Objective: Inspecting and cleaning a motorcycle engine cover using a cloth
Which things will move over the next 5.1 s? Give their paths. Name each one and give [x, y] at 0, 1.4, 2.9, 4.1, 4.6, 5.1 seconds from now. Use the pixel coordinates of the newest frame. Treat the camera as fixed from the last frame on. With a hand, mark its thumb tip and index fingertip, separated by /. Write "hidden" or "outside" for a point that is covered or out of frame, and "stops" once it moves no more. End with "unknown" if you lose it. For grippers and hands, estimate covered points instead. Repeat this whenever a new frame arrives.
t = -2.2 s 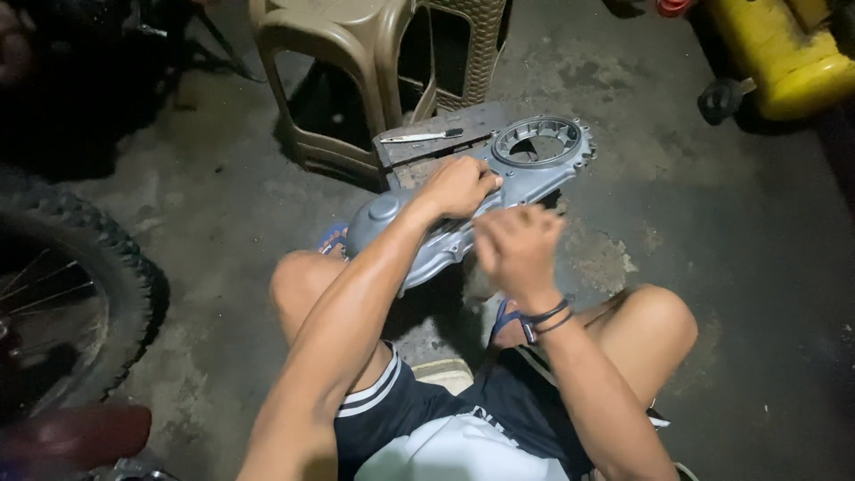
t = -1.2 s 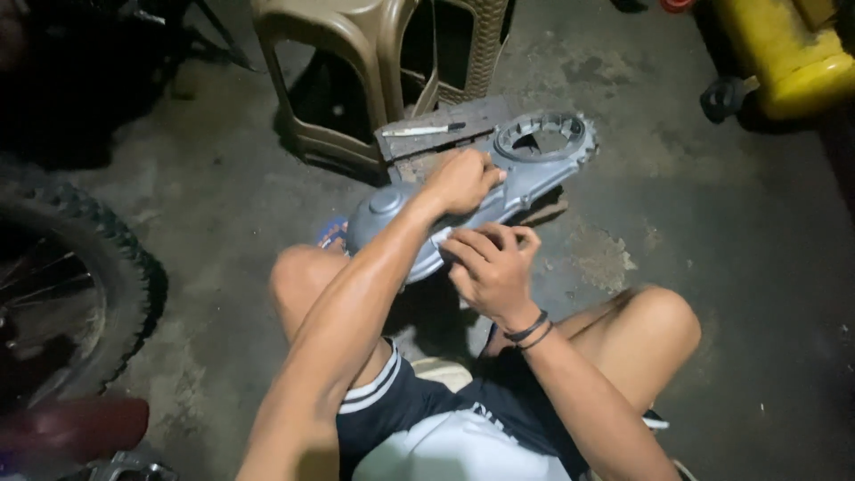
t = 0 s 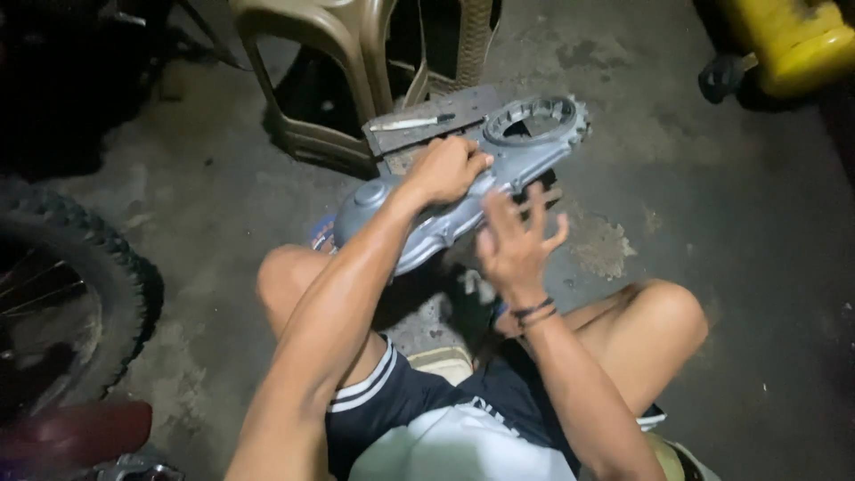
stained white cloth: [476, 274] [488, 200] [532, 218] [515, 226] [495, 224] [497, 236]
left hand: [485, 161]/[474, 174] [480, 166]/[469, 177] [466, 230]/[464, 207] [470, 222]/[466, 207] stops
right hand: [484, 231]/[484, 194] [495, 241]/[486, 200] [561, 196]/[570, 185] [540, 196]/[548, 195] [501, 208]/[499, 206] [494, 212]/[497, 209]

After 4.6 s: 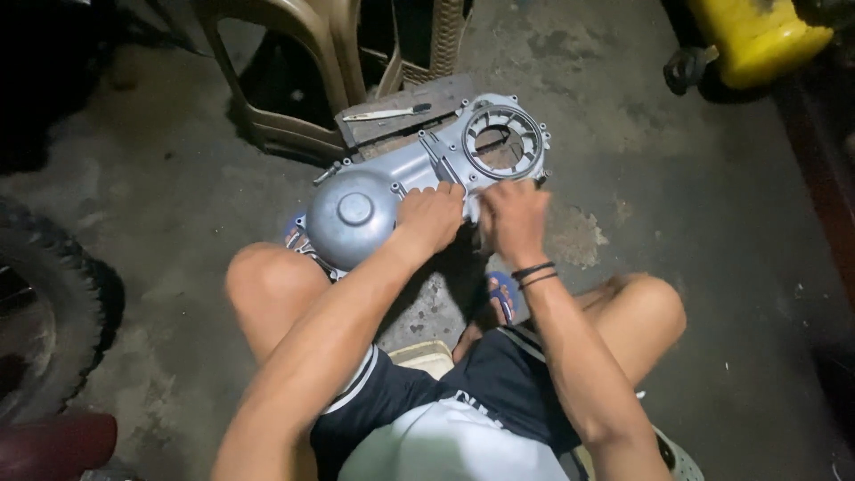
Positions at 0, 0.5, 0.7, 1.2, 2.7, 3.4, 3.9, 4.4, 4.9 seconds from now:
silver motorcycle engine cover: [422, 180] [418, 181] [421, 180] [429, 192] [413, 180] [408, 188] stops
stained white cloth: [477, 216] [479, 228] [478, 221] [484, 225] [463, 220] [457, 212] [458, 204] [460, 204] [463, 211]
left hand: [450, 216]/[448, 201] [449, 210]/[444, 199] [450, 208]/[445, 198] [405, 166]/[389, 148] [297, 223]/[310, 232] [301, 242]/[318, 235] [294, 241]/[316, 234] [297, 238]/[321, 230] [297, 238]/[325, 226]
right hand: [482, 200]/[480, 198] [476, 204]/[479, 201] [465, 178]/[469, 172] [477, 181]/[477, 185] [460, 205]/[465, 200] [456, 180]/[448, 169] [439, 166]/[434, 156] [428, 145]/[427, 142] [433, 148]/[434, 143]

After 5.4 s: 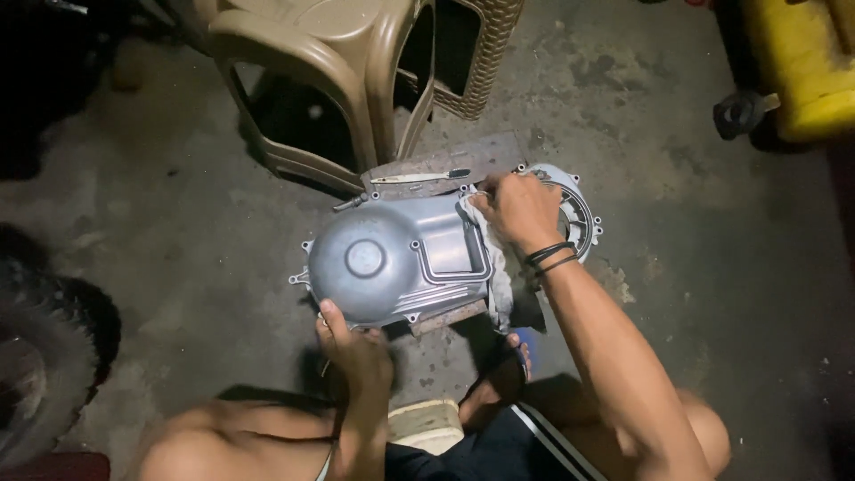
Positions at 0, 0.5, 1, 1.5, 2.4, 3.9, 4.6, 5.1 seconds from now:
left hand: [322, 308]/[339, 301] [320, 291]/[333, 293] [322, 313]/[346, 304] [324, 311]/[345, 296] [331, 309]/[346, 298] [331, 306]/[349, 293] [323, 292]/[333, 293] [332, 306]/[350, 295]
right hand: [478, 200]/[488, 195] [477, 194]/[486, 209] [495, 211]/[490, 200] [483, 202]/[487, 198] [483, 204]/[486, 201] [481, 192]/[488, 192] [492, 225]/[493, 223] [503, 204]/[506, 199]

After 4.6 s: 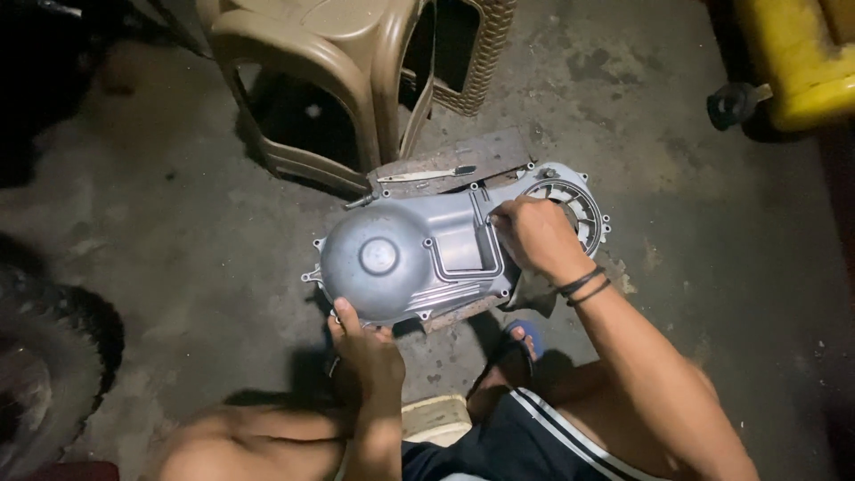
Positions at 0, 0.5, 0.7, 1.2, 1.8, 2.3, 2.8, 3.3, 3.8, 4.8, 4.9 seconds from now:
stained white cloth: [529, 281] [526, 278] [526, 277] [526, 274] [524, 268] [526, 270] [535, 263] [532, 263] [543, 260] [537, 253] [537, 256]
left hand: [332, 293]/[340, 294] [340, 307]/[357, 295] [337, 308]/[363, 296] [341, 316]/[354, 304] [338, 305]/[355, 286] [339, 308]/[353, 289] [340, 307]/[351, 295] [339, 313]/[347, 300] [336, 314]/[344, 301] [338, 306]/[352, 289] [338, 306]/[352, 288]
right hand: [500, 222]/[500, 219] [510, 201]/[513, 196] [510, 206]/[511, 206] [512, 200]/[512, 187] [509, 200]/[500, 189] [505, 198]/[507, 196] [506, 194]/[504, 191] [507, 178]/[507, 178] [520, 210]/[508, 201] [532, 164]/[534, 172] [517, 192]/[515, 201]

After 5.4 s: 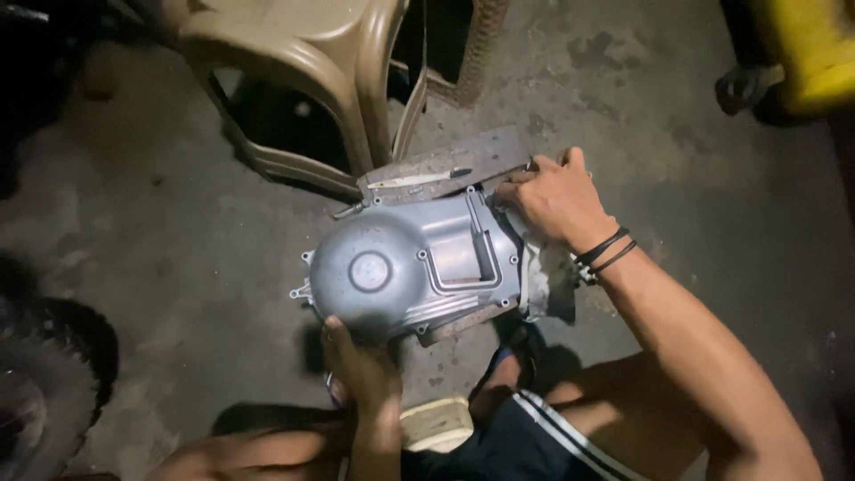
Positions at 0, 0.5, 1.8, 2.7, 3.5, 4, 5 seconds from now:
silver motorcycle engine cover: [450, 253] [444, 255] [444, 259] [441, 256] [446, 260] [453, 252] [448, 235]
stained white cloth: [546, 265] [543, 264] [536, 299] [503, 288] [508, 302] [503, 291] [491, 295]
left hand: [330, 324]/[343, 304] [321, 332]/[342, 314] [315, 331]/[331, 312] [310, 326]/[330, 311] [318, 330]/[328, 302] [326, 319]/[342, 294] [290, 338]/[271, 333]
right hand: [516, 196]/[505, 198] [514, 217]/[501, 207] [542, 291]/[537, 276] [481, 220]/[481, 217] [504, 279]/[504, 271] [506, 223]/[518, 222] [498, 232]/[508, 232]

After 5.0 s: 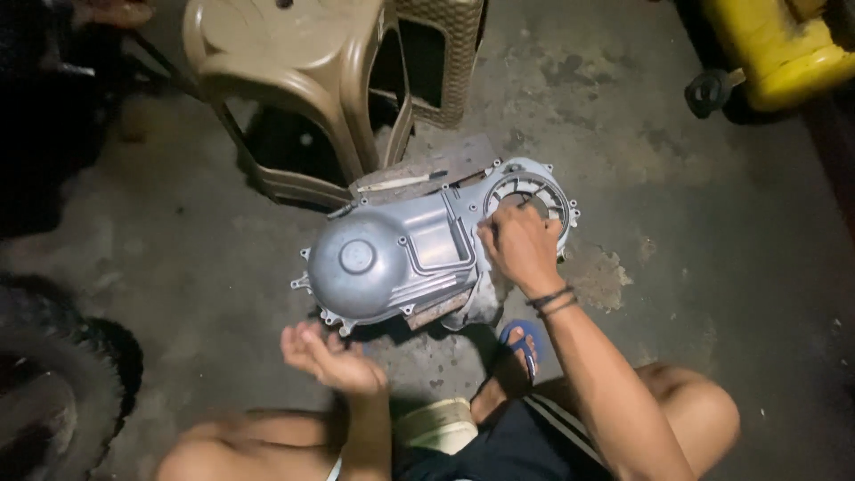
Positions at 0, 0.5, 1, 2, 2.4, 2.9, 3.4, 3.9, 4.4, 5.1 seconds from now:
silver motorcycle engine cover: [434, 240] [434, 240] [434, 240] [434, 240] [440, 222] [434, 228] stops
stained white cloth: [480, 290] [482, 272] [491, 283] [495, 260] [487, 255] [491, 266] [489, 260] [484, 251] [487, 263] [488, 257]
right hand: [481, 233]/[491, 233] [482, 227]/[490, 225] [489, 228]/[493, 227] [484, 208]/[494, 203] [485, 202]/[494, 197] [481, 218]/[493, 212] [486, 209]/[493, 211] [478, 200]/[485, 200] [484, 200]/[491, 203] [484, 193]/[494, 199]

